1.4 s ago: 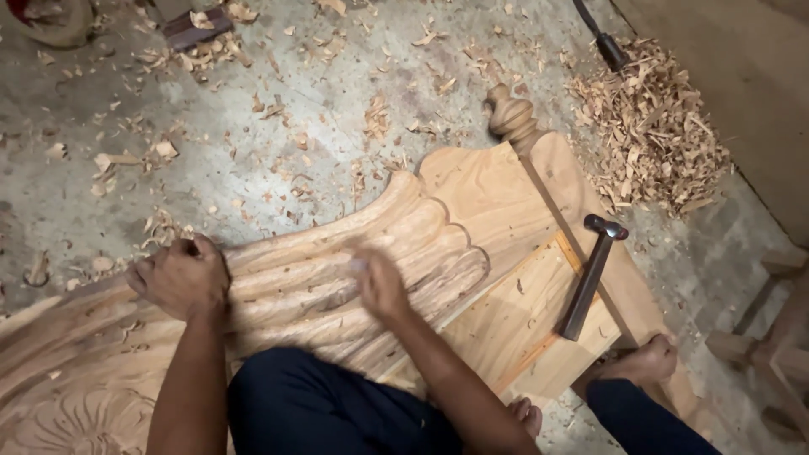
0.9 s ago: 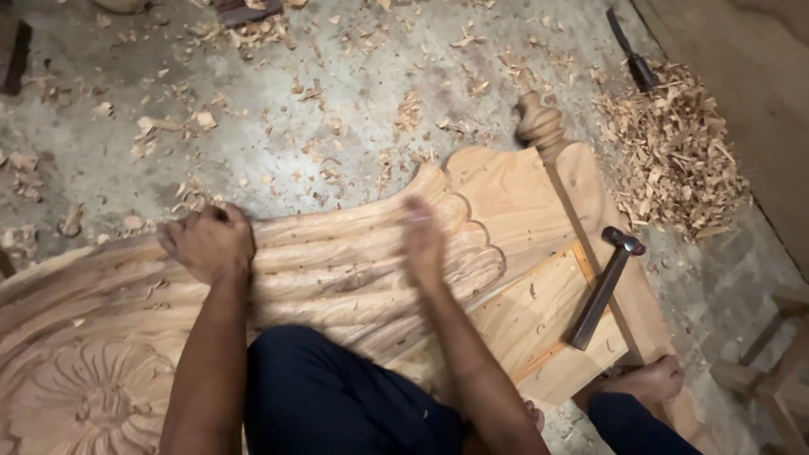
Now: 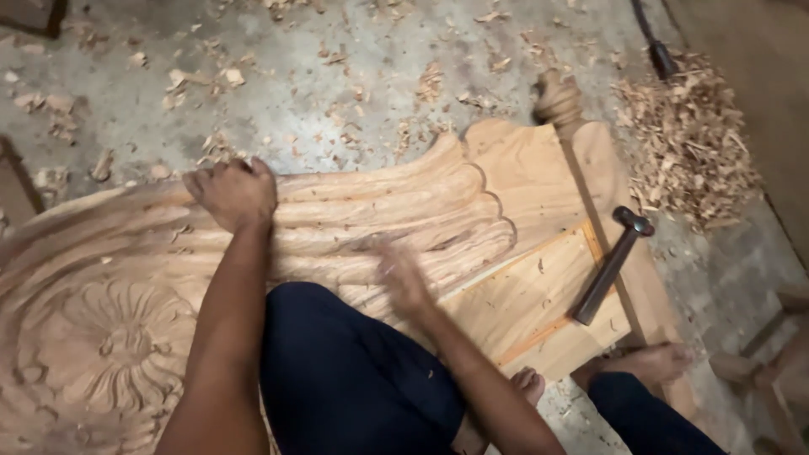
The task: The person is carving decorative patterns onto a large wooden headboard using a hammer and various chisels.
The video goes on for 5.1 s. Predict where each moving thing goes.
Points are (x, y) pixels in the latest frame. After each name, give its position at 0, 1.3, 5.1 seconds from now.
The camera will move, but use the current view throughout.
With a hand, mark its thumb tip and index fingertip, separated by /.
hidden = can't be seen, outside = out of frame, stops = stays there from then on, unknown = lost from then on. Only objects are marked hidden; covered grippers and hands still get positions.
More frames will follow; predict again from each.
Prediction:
left hand: (257, 157)/(240, 169) (316, 185)/(289, 135) unknown
right hand: (389, 269)/(382, 270) (498, 259)/(493, 251) outside

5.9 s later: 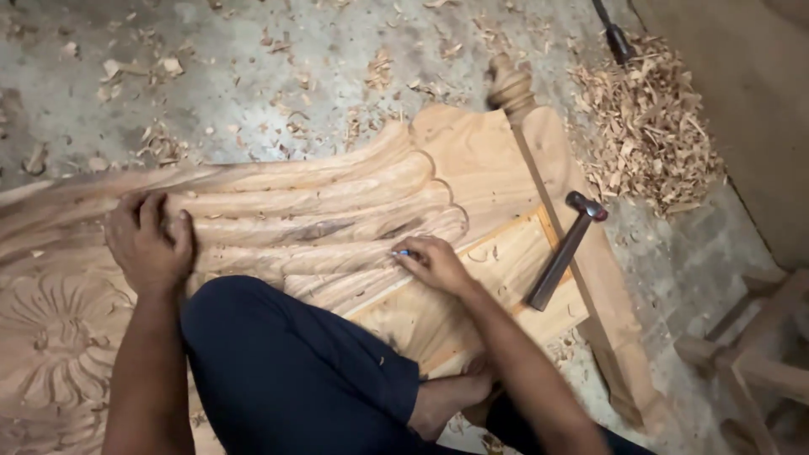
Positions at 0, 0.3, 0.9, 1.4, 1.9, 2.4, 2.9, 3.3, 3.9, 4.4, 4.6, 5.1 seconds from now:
short blue pencil: (403, 253) (391, 270) (376, 254) (370, 251) (374, 250) (384, 256) (393, 251) (350, 228) (355, 230) (366, 248) (370, 223) (332, 213)
left hand: (179, 218)/(160, 206) (180, 235)/(167, 217) (180, 228)/(161, 216) (184, 236)/(163, 220) stops
right hand: (399, 263)/(394, 255) (385, 272)/(385, 264) (372, 256)/(369, 246) (367, 255)/(365, 249) (369, 256)/(368, 250) (380, 260)/(379, 256) (384, 258)/(382, 253) (345, 233)/(343, 225) (351, 234)/(350, 230) (362, 252)/(361, 248) (361, 227)/(359, 225) (323, 219)/(319, 214)

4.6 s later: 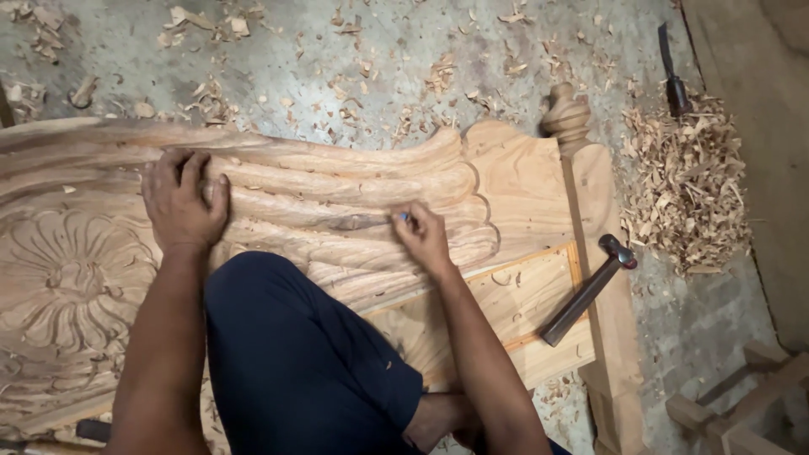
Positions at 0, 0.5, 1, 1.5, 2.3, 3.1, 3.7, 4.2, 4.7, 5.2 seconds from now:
short blue pencil: (403, 217) (369, 198) (371, 185) (380, 190) (381, 204) (375, 180) (377, 162) (367, 157) (374, 172) (358, 191)
right hand: (393, 219)/(392, 216) (359, 202)/(356, 195) (364, 188)/(363, 181) (373, 192)/(372, 189) (375, 206)/(375, 201) (366, 185)/(364, 180) (369, 165)/(369, 161) (359, 160)/(358, 155) (368, 176)/(367, 170) (356, 196)/(354, 183)

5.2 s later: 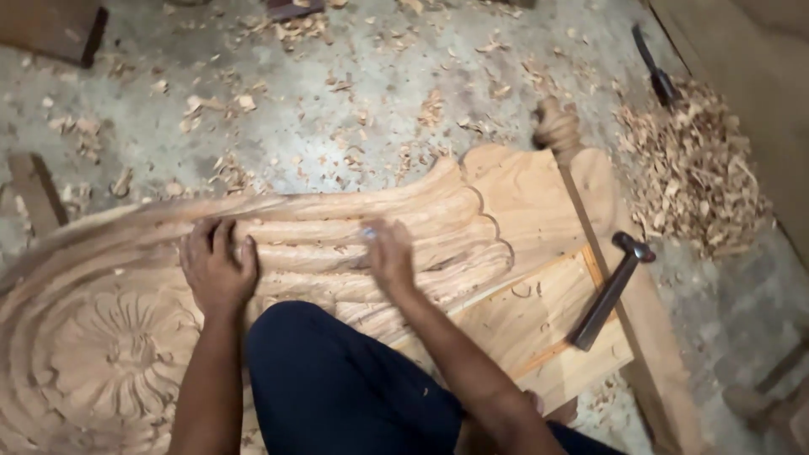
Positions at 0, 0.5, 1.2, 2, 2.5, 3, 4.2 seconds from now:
right hand: (368, 238)/(364, 227) (425, 277)/(423, 265) (471, 277)/(468, 267) (534, 424)/(524, 408) unknown

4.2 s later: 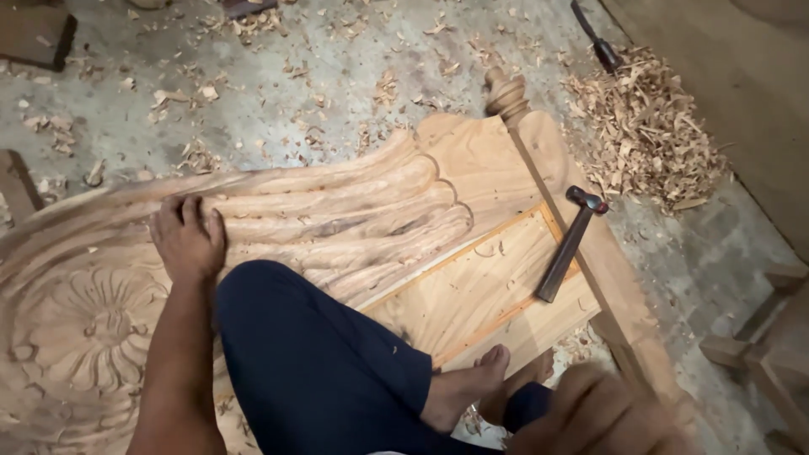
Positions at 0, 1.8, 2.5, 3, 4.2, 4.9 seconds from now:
ball-peen hammer with red and black head: (568, 244) hidden (710, 270) (753, 297) (614, 229) (603, 215)
narrow chisel with wooden handle: hidden outside (171, 174) (475, 192) (450, 197) (447, 211)
left hand: (215, 214)/(194, 200) outside (213, 231)/(197, 188) (492, 171)/(483, 161) (441, 172)/(437, 183) (433, 188)/(433, 198)

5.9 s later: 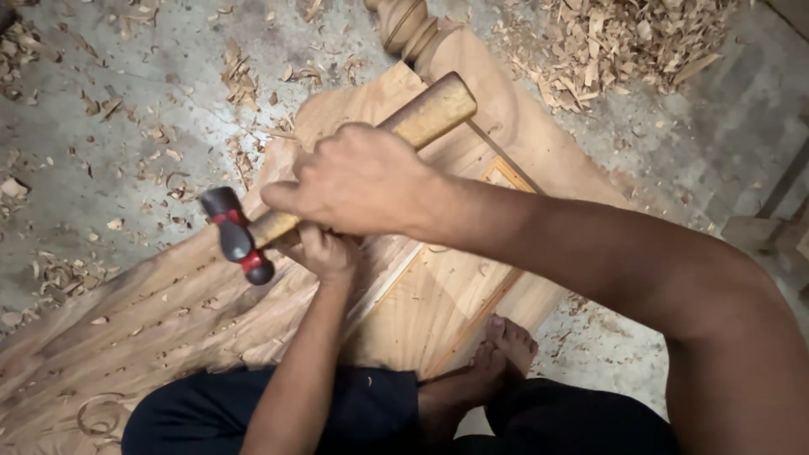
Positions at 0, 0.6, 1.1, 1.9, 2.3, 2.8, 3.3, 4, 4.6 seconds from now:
ball-peen hammer with red and black head: (339, 181) (332, 145) (382, 99) (470, 95) (472, 60) (511, 98) (534, 136) (615, 125) (579, 188)
narrow chisel with wooden handle: (293, 240) (332, 202) (348, 179) (387, 170) (406, 151) (434, 175) (451, 184) (514, 150) (525, 181)
left hand: (307, 209)/(302, 205) (309, 168)/(311, 180) (339, 131)/(345, 141) (401, 118)/(394, 122) (433, 118)/(422, 119) (472, 137)/(460, 140) (501, 154)/(490, 158) (524, 163)/(514, 166) (534, 196)/(526, 196)
right hand: (301, 193)/(303, 184) (324, 153)/(309, 138) (355, 133)/(337, 100) (455, 99)/(431, 77) (474, 101)/(471, 81) (521, 128)/(516, 107) (541, 149)/(547, 140) (570, 156)/(579, 143) (569, 196)/(580, 191)

